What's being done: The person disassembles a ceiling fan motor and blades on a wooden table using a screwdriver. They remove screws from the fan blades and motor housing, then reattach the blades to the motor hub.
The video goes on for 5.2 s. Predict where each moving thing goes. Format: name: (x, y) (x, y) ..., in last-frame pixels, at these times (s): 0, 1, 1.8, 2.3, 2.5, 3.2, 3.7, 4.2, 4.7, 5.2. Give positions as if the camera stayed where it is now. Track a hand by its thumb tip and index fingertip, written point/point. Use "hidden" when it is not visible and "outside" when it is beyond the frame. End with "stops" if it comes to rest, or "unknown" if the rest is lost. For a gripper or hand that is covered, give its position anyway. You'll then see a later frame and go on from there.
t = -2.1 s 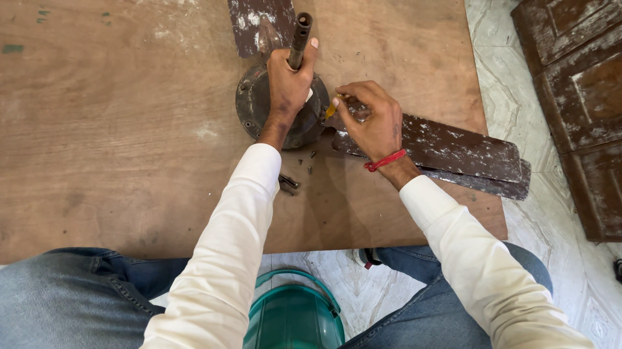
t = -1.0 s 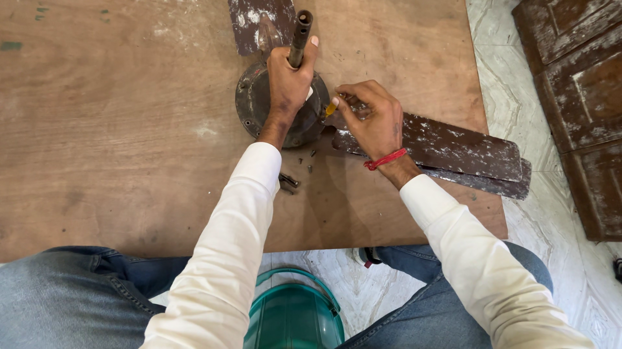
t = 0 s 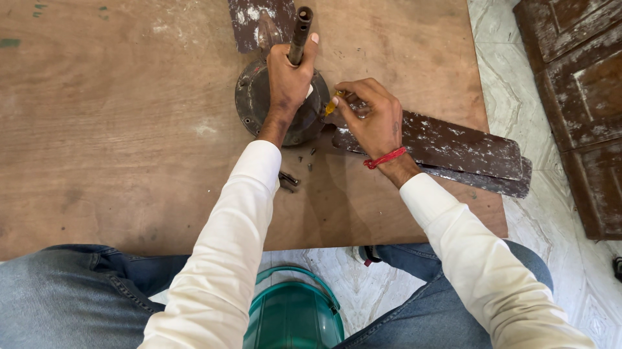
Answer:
yellow-handled screwdriver: (331, 106) (332, 105) (336, 105) hidden hidden hidden (336, 102) (342, 96) stops
small metal screw: hidden (323, 118) (323, 118) (325, 120) (322, 120) (312, 151) (304, 173) stops
right hand: (336, 100)/(336, 84) (338, 99)/(338, 83) (341, 98)/(339, 85) (336, 114)/(330, 109) (329, 125)/(327, 115) (310, 168)/(304, 160) (344, 97)/(346, 88) (347, 88)/(350, 82) (343, 90)/(348, 82) (340, 92)/(345, 77)

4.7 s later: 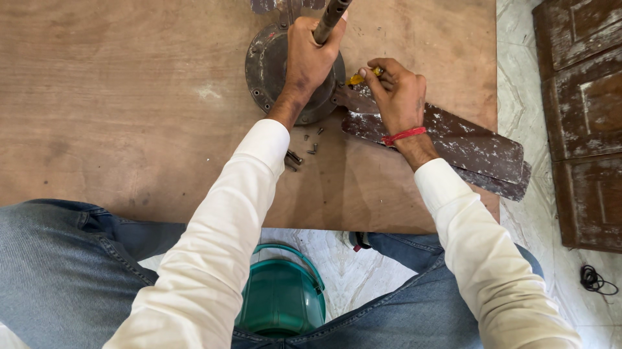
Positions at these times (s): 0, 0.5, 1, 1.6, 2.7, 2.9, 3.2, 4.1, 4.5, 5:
right hand: (363, 71)/(368, 63) (360, 72)/(366, 58) (358, 72)/(365, 60) (356, 76)/(355, 68) (361, 70)/(361, 52) (362, 69)/(362, 52) (361, 68)/(361, 54) (364, 65)/(365, 53) stops

